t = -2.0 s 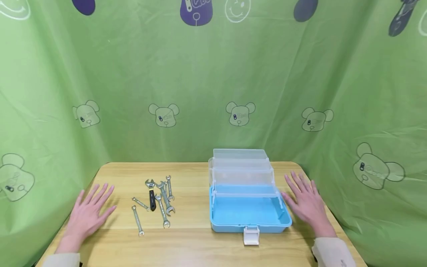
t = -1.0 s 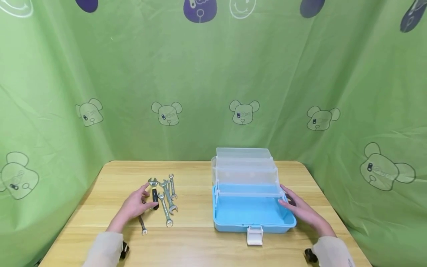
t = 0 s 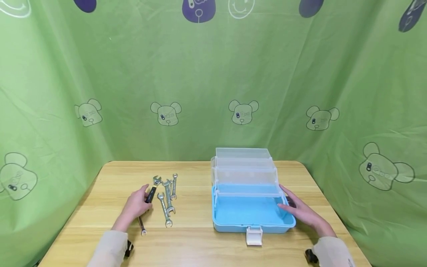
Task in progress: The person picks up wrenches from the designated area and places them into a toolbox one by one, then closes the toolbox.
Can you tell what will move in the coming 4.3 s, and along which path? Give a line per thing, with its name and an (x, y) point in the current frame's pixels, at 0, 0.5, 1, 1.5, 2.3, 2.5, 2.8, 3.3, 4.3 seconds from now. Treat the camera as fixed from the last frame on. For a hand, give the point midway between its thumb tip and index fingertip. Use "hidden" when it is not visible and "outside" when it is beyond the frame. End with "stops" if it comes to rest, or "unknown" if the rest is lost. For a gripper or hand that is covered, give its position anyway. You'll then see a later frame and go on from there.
black-handled adjustable wrench: (152, 191) (151, 190) (150, 187) (148, 184) (159, 177) (165, 177) (173, 178) (191, 178) (213, 179)
left hand: (161, 194) (157, 195) (157, 191) (150, 187) (157, 180) (163, 180) (171, 180) (188, 180) (211, 179)

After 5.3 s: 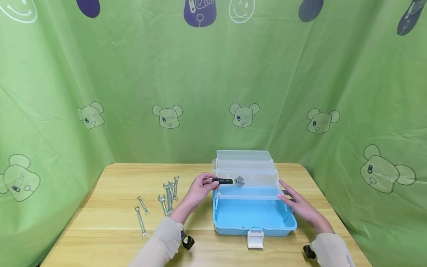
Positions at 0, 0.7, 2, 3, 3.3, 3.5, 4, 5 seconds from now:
black-handled adjustable wrench: (228, 181) (234, 178) (238, 178) stops
left hand: (228, 179) (234, 177) (236, 179) (232, 179) (210, 180) (193, 187) (185, 204) (179, 208)

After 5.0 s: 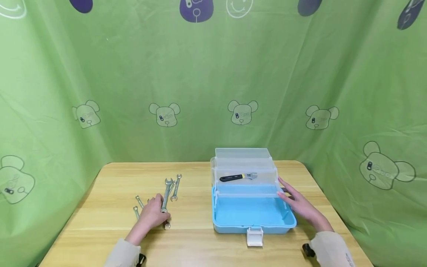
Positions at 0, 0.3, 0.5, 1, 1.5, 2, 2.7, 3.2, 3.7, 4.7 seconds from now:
large silver open-end wrench: (166, 197) (167, 196) (165, 195) (159, 191) (153, 189) (157, 184) (168, 179) (189, 180) (205, 180) (232, 181)
left hand: (177, 208) (174, 207) (173, 206) (163, 194) (160, 191) (156, 186) (166, 183) (185, 183) (202, 181) (230, 180)

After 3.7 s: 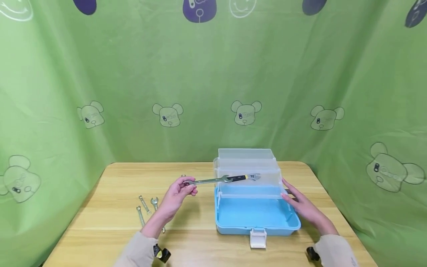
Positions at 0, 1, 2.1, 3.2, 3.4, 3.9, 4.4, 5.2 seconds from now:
large silver open-end wrench: (207, 181) (235, 182) (242, 183) (246, 182) stops
left hand: (205, 182) (233, 181) (240, 181) (242, 184) (242, 185) (241, 185) (236, 182) (193, 189)

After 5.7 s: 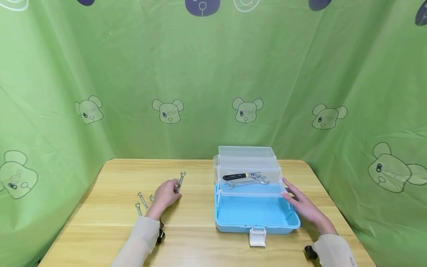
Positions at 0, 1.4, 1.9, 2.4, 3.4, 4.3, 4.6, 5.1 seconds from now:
medium silver open-end wrench: (179, 185) (186, 187) (184, 184) (184, 182) (188, 173) (196, 172) (202, 175) (216, 177)
left hand: (192, 189) (189, 191) (190, 186) (191, 183) (188, 176) (194, 176) (201, 178) (215, 180)

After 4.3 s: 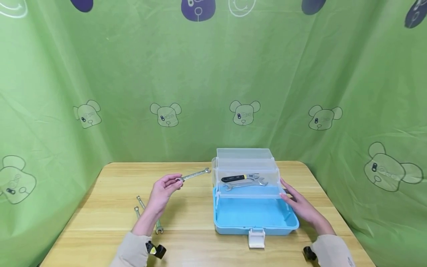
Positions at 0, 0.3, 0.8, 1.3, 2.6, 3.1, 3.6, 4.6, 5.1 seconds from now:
medium silver open-end wrench: (194, 174) (201, 177) (214, 179) (228, 182) (243, 187) (247, 188) stops
left hand: (193, 179) (199, 180) (213, 182) (227, 183) (246, 185) (248, 188) stops

